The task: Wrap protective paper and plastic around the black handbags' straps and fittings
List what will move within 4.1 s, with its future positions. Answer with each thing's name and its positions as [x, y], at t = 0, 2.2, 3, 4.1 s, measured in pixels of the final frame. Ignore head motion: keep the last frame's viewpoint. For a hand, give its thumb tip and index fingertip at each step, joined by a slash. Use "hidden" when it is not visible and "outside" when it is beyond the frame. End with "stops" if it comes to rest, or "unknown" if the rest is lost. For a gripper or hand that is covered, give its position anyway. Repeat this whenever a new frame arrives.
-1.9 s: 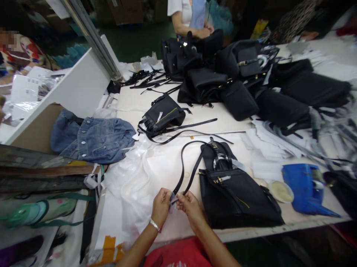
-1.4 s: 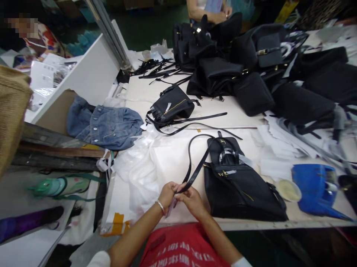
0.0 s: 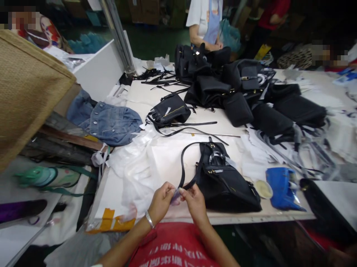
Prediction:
black leather backpack with gold zipper: [223, 185] [243, 193] [257, 195] [237, 188]
long translucent plastic sleeve: [175, 197] [201, 266] [259, 265] [200, 219]
left hand: [176, 188]/[176, 191] outside/[152, 247] [255, 238]/[247, 237] [198, 201]/[197, 207]
right hand: [182, 189]/[184, 186] [258, 212]/[253, 203] [267, 219]/[258, 218] [219, 178]/[216, 168]

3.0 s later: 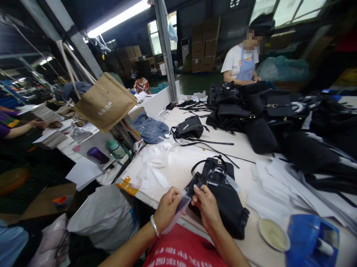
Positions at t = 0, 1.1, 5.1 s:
black leather backpack with gold zipper: [220, 197] [201, 179] hidden
long translucent plastic sleeve: [177, 211] [162, 180] hidden
left hand: [182, 195]/[181, 198] [165, 171]/[165, 176] unknown
right hand: [196, 189]/[196, 193] [182, 161]/[189, 160] unknown

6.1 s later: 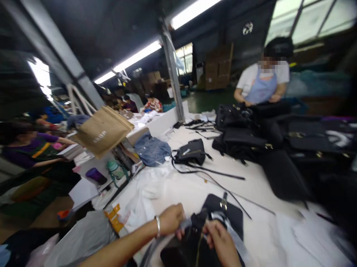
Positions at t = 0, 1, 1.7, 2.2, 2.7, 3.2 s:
black leather backpack with gold zipper: [201, 241] [219, 250] [220, 252] [221, 252] [218, 256] [219, 255]
long translucent plastic sleeve: [156, 241] [198, 214] [204, 210] [202, 212] [205, 215] [212, 216]
left hand: [190, 215]/[188, 218] [205, 209]/[200, 212] [209, 206]/[204, 208] [207, 206]/[204, 208] [206, 211]/[204, 213] [211, 217]/[209, 218]
right hand: [212, 220]/[210, 224] [217, 210]/[214, 202] [217, 209]/[214, 207] [210, 211]/[206, 210] [212, 215]/[211, 215] [221, 218]/[218, 213]

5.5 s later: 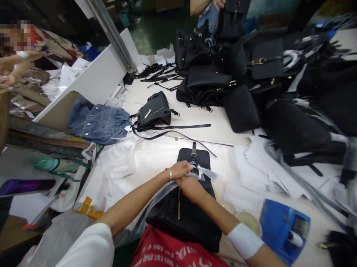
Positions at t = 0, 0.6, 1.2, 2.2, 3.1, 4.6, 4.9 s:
black leather backpack with gold zipper: [187, 204] [185, 210] [184, 208] [188, 230] [162, 247] [165, 244] [166, 244]
long translucent plastic sleeve: [162, 194] [163, 192] [176, 146] stops
small white protective paper sheet: hidden hidden [247, 207] [230, 212] [180, 192] [179, 209] [178, 210]
left hand: [194, 169]/[191, 172] [131, 223]/[130, 227] [191, 168]/[191, 165] [176, 207]/[177, 203] [163, 206]/[169, 201] [175, 214]/[184, 204] [174, 212]/[182, 205]
right hand: [182, 180]/[176, 177] [208, 169]/[205, 167] [243, 223]/[241, 221] [234, 210]/[231, 197] [182, 202]/[188, 187] [179, 207]/[185, 190] [184, 204]/[185, 189]

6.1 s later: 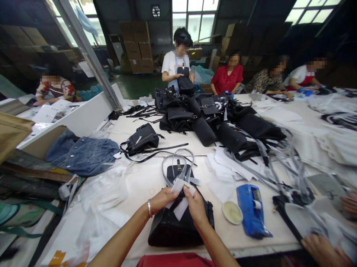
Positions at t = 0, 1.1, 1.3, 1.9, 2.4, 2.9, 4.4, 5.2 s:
black leather backpack with gold zipper: [180, 220] [179, 224] [179, 224] [181, 224] [185, 225] [193, 213] [199, 212] [204, 217]
small white protective paper sheet: [182, 195] [185, 201] [184, 201] [188, 196] [185, 197] [190, 193] [193, 197] [195, 201]
left hand: [179, 194]/[182, 195] [186, 199]/[190, 198] [186, 195]/[189, 194] [187, 197]/[190, 201] [190, 195]/[190, 195] [193, 193]/[191, 196] [198, 204]/[192, 201] [200, 207]/[194, 202]
right hand: [187, 189]/[184, 185] [190, 191]/[187, 189] [189, 190]/[186, 187] [190, 193]/[188, 194] [195, 193]/[191, 191] [199, 193]/[195, 192] [259, 220]/[254, 210] [276, 240]/[274, 246]

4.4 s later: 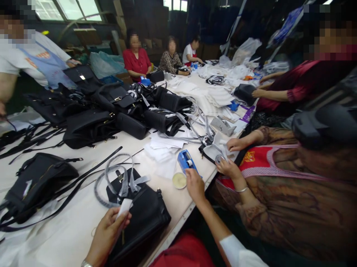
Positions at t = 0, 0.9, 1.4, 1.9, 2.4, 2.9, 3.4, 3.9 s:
black leather backpack with gold zipper: [137, 217] [144, 216] [140, 217] [133, 227] [129, 236] [121, 236] [121, 220] [123, 228]
small white protective paper sheet: [124, 209] [129, 210] [128, 209] [123, 207] [124, 210] [111, 219] [111, 210] [115, 204]
piece of clear tape: hidden hidden [199, 180] [200, 181] [129, 206] [117, 205] hidden hidden
left hand: [130, 211]/[128, 211] [134, 212]/[130, 211] [135, 210]/[131, 210] [126, 210]/[124, 212] [127, 210]/[125, 211] [118, 209]/[119, 211] [113, 201]/[117, 203] [117, 204]/[119, 195]
right hand: [186, 177]/[182, 173] [201, 180]/[202, 185] [202, 182]/[204, 185] [202, 182]/[205, 186] [134, 207]/[130, 210] [123, 205]/[120, 209] [121, 198]/[123, 195] [115, 202]/[111, 202]

